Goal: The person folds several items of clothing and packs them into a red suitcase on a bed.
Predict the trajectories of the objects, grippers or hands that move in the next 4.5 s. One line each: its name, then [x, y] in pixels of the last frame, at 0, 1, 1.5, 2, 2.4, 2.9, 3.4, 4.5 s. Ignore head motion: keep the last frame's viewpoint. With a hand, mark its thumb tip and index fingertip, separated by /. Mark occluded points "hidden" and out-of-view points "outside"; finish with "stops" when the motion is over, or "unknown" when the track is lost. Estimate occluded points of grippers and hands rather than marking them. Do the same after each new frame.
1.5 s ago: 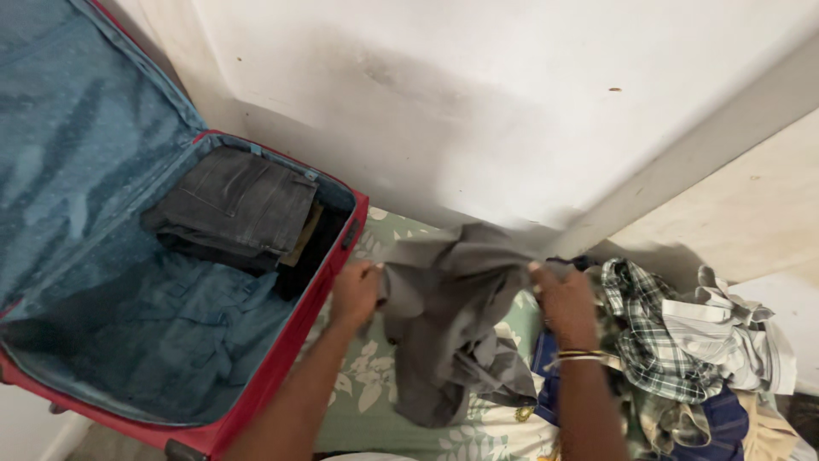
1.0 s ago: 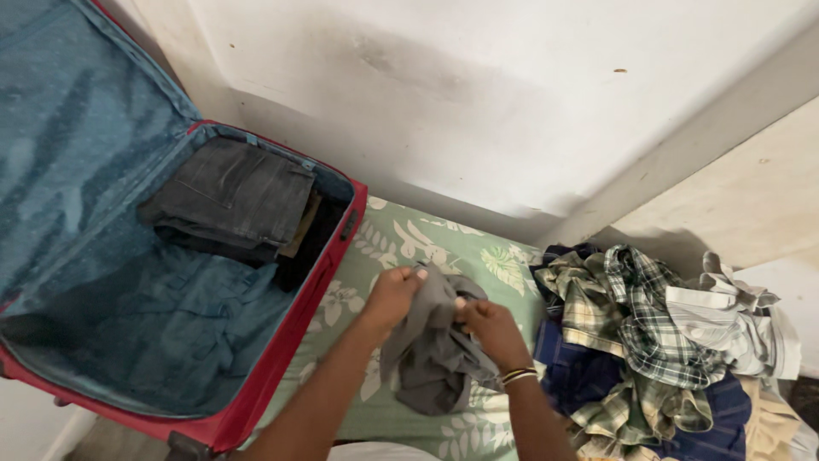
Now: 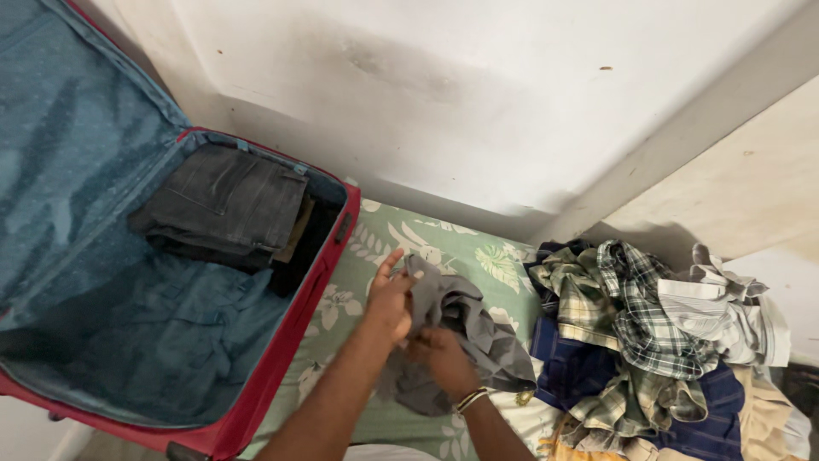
grey button-up shirt: [454, 330] [430, 333] [435, 333] [427, 329] stops
left hand: [417, 275]/[404, 249] [420, 306]/[417, 308] [426, 335]/[430, 312] [417, 319]/[409, 309] [429, 331]/[422, 335] [420, 321]/[426, 326] [421, 315]/[423, 312] [428, 312]/[430, 323]
right hand: [405, 349]/[404, 345] [452, 314]/[437, 313] [467, 303]/[461, 312] [438, 317]/[436, 315] [435, 321]/[440, 309] [444, 314]/[446, 307] [427, 321]/[437, 312] [429, 322]/[440, 316]

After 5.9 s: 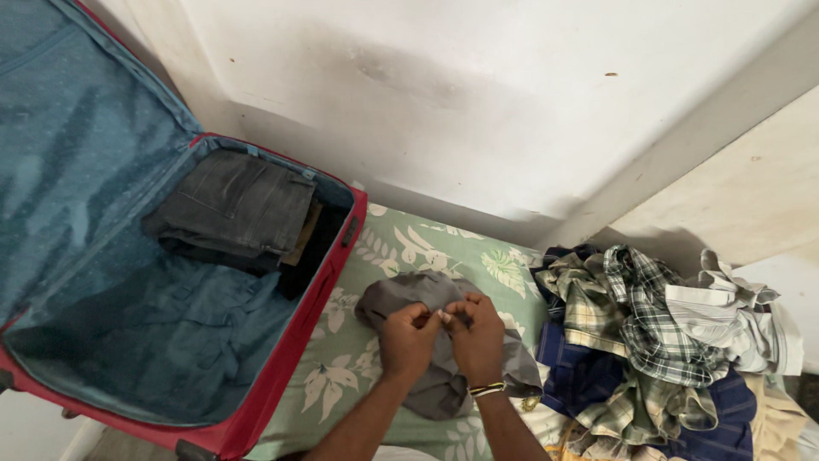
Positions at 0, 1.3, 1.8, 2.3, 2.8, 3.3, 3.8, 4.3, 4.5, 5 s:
grey button-up shirt: [440, 341] [439, 339] [432, 345] [436, 332] [432, 349] [431, 325] [430, 348] [420, 337] [422, 328] [448, 334]
left hand: [440, 313]/[434, 322] [441, 307]/[429, 316] [404, 283]/[402, 295] [397, 287]/[392, 281] [424, 264]/[426, 286] [358, 283]/[353, 274] [413, 278]/[426, 262] [407, 246]/[420, 231] [386, 223]/[396, 210] [413, 279]/[421, 231]
right hand: [443, 316]/[451, 311] [452, 302]/[456, 294] [443, 302]/[450, 290] [414, 361]/[413, 353] [428, 298]/[435, 285] [464, 274]/[463, 272] [438, 283]/[426, 266] [432, 309]/[440, 292] [451, 296]/[459, 289] [451, 258]/[459, 261]

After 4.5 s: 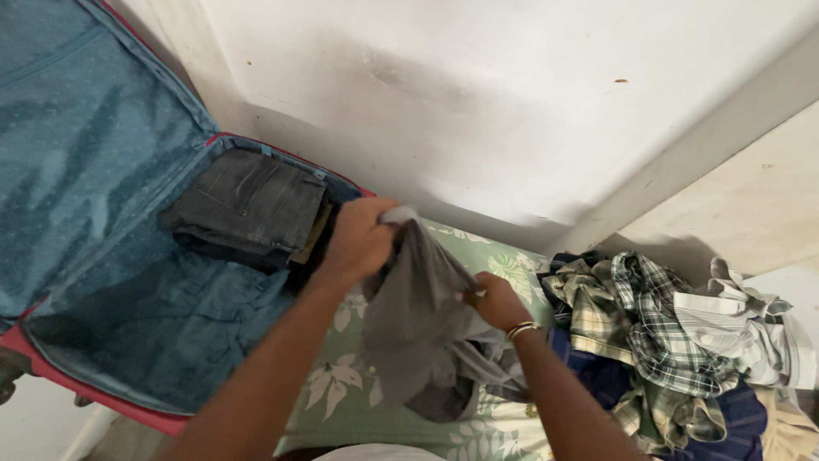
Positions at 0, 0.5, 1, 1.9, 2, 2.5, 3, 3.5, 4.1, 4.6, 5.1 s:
grey button-up shirt: [425, 327] [451, 333] [440, 331] [448, 327] [448, 331] [436, 311] [432, 314] [418, 300] [423, 275] [436, 279] [421, 285]
left hand: [393, 221]/[402, 208] [417, 277]/[427, 230] [428, 251]/[435, 242] [478, 282]/[476, 238] [471, 273]/[475, 248] [405, 210]/[412, 203] [444, 256]/[436, 253] [415, 237]/[422, 210] [378, 195]/[381, 187] [403, 217]/[397, 199] [470, 354]/[469, 330]
right hand: [455, 296]/[463, 289] [456, 258]/[464, 262] [446, 290]/[446, 260] [473, 265]/[475, 273] [470, 274]/[468, 268] [473, 319]/[479, 324] [478, 285]/[483, 300] [478, 302]/[485, 302] [516, 290]/[511, 277] [535, 265]/[517, 272] [501, 269]/[495, 246]

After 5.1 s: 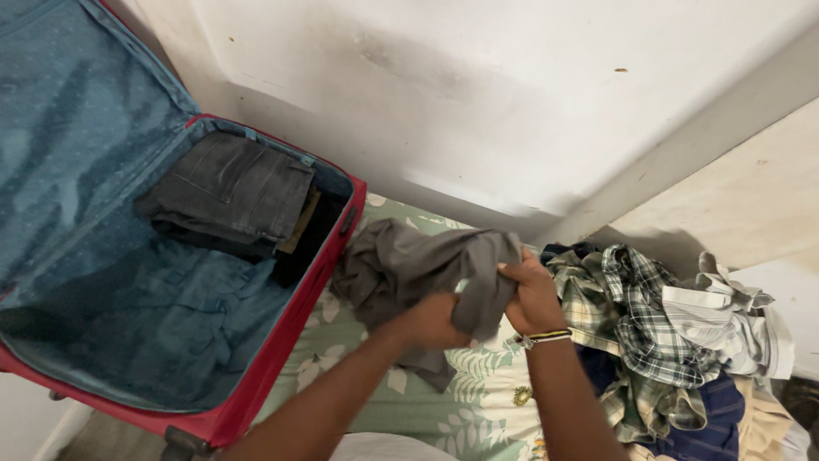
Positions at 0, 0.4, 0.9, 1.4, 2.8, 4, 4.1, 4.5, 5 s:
grey button-up shirt: [422, 279] [436, 293] [431, 298] [414, 295] [409, 295] stops
left hand: [471, 349]/[470, 324] [466, 330]/[462, 312] [445, 279]/[461, 287] [429, 272]/[440, 270] [447, 300]/[441, 313] [448, 299]/[453, 299] [449, 300]/[452, 304] [460, 301]/[457, 313] [463, 298]/[458, 305]
right hand: [503, 264]/[498, 241] [512, 264]/[521, 236] [452, 318]/[462, 266] [466, 292]/[469, 298] [460, 298]/[472, 279] [456, 305]/[463, 305] [459, 303]/[465, 305] [467, 302]/[469, 303] [464, 306]/[480, 296]

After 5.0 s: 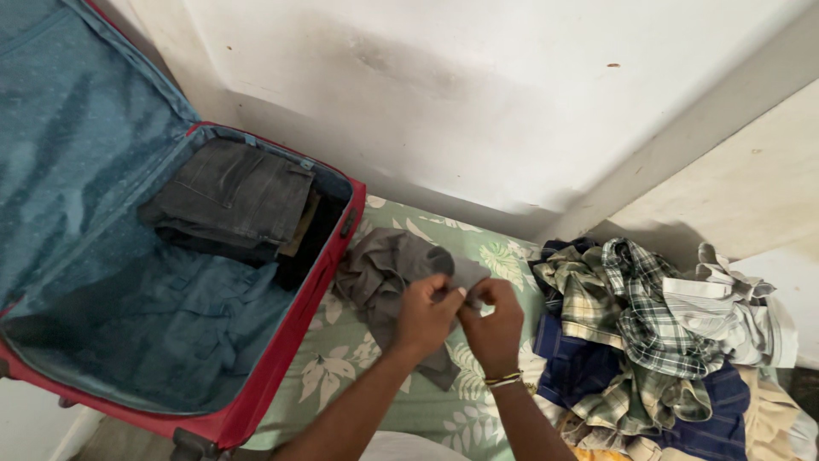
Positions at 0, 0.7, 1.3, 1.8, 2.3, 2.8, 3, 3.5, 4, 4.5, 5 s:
grey button-up shirt: [402, 289] [428, 286] [467, 293] [434, 319] [479, 304] [429, 326] [432, 328] [428, 334] [450, 325] [454, 339] [446, 348]
left hand: [461, 293]/[457, 300] [471, 313]/[471, 260] [411, 282]/[419, 260] [472, 284]/[482, 261] [448, 265]/[445, 269] [445, 232]/[450, 239] [461, 262]/[440, 257] [479, 316]/[479, 274] [412, 280]/[420, 268] [462, 267]/[420, 294] [484, 313]/[487, 286]
right hand: [462, 301]/[478, 291] [537, 231]/[532, 233] [663, 232]/[686, 231] [496, 288]/[489, 276] [573, 244]/[575, 223] [456, 350]/[460, 272] [486, 303]/[471, 273] [495, 295]/[499, 304] [512, 291]/[525, 298] [522, 306]/[504, 291] [508, 275]/[509, 309]

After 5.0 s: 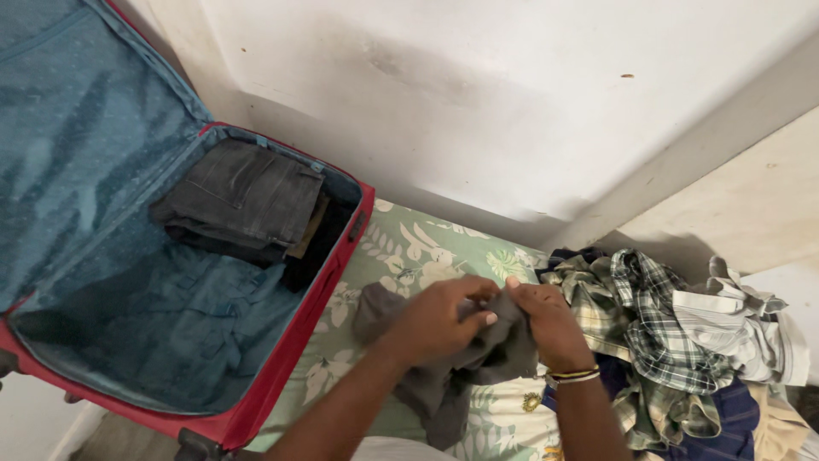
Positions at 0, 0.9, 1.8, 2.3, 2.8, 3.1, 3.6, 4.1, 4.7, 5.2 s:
grey button-up shirt: [450, 356] [433, 358] [489, 321] [518, 318] [433, 308] [455, 334] [480, 331] [547, 321] [491, 327] [499, 313]
left hand: [490, 323]/[494, 294] [463, 291]/[470, 285] [481, 300]/[498, 301] [477, 338]/[487, 299] [481, 313]/[508, 257] [502, 298]/[511, 256] [537, 295]/[519, 239] [500, 385]/[501, 280] [479, 330]/[473, 279] [502, 290]/[470, 267]
right hand: [514, 283]/[514, 317] [475, 321]/[479, 295] [521, 292]/[529, 266] [616, 276]/[634, 254] [522, 337]/[564, 296] [459, 350]/[468, 321] [491, 327]/[495, 311] [557, 316]/[543, 291] [520, 341]/[548, 304] [464, 365]/[481, 327]

